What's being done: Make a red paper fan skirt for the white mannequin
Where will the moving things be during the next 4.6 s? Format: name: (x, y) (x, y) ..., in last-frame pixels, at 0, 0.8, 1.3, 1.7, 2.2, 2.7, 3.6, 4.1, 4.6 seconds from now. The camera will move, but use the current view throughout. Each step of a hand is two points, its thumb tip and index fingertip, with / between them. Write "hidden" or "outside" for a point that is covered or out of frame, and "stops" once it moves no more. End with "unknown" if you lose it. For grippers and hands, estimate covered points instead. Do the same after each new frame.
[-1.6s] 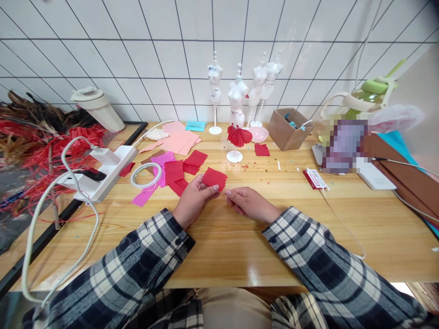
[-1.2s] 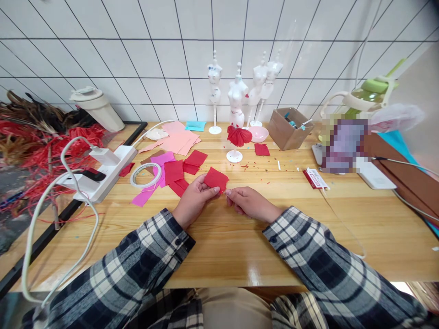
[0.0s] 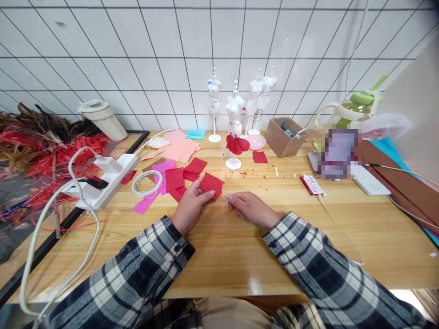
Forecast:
red crepe paper strip: (212, 184) (213, 184) (215, 185) (214, 185) (214, 185) (214, 185) (210, 181) (214, 197) (216, 197)
black thread snips: hidden (226, 199) (227, 199) (226, 199) (227, 198) (227, 199) (243, 187) (245, 176) (261, 189)
left hand: (218, 191)/(211, 180) (220, 193)/(211, 179) (222, 194)/(209, 177) (221, 194)/(209, 177) (221, 194)/(209, 177) (221, 194)/(209, 178) (215, 189)/(207, 175) (202, 192)/(209, 189) (213, 187)/(213, 187)
right hand: (226, 196)/(232, 210) (225, 197)/(230, 212) (224, 198)/(230, 213) (224, 198)/(230, 213) (224, 197)/(231, 212) (224, 198)/(232, 213) (236, 187)/(241, 192) (236, 185)/(231, 178) (235, 186)/(224, 196)

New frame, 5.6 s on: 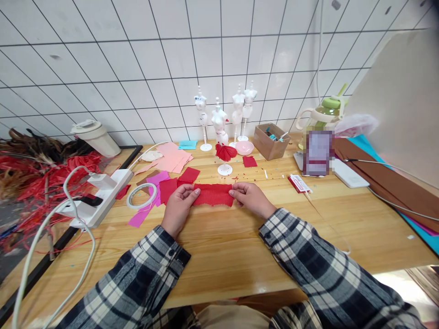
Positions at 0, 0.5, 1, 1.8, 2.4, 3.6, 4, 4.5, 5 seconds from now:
red crepe paper strip: (214, 194) (214, 193) (214, 194) (212, 214) (218, 199) (219, 198) (218, 200) stops
left hand: (201, 190)/(196, 189) (198, 190)/(193, 188) (197, 189)/(191, 186) (212, 197)/(214, 191) (218, 223)/(216, 219) (216, 213)/(215, 217) stops
right hand: (226, 193)/(231, 194) (228, 192)/(232, 193) (228, 192)/(232, 196) (224, 203)/(221, 201) (223, 214)/(221, 214) (224, 211)/(226, 216) stops

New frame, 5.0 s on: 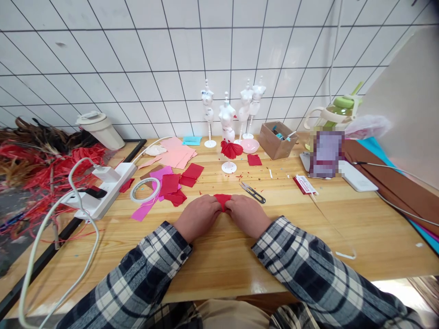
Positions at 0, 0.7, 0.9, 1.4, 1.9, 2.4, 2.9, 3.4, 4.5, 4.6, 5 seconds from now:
red crepe paper strip: (222, 200) (223, 202) (223, 203) (223, 206) (226, 208) (227, 210) (227, 209) (217, 201) (214, 202) (214, 201) (221, 203)
left hand: (221, 211)/(220, 214) (219, 210)/(221, 213) (219, 210)/(220, 212) (220, 210)/(224, 211) (220, 210)/(225, 212) (220, 211)/(226, 213) (219, 211)/(225, 213) (215, 197)/(213, 193) (213, 192)/(211, 196) (209, 189)/(207, 195) (227, 211)/(226, 200)

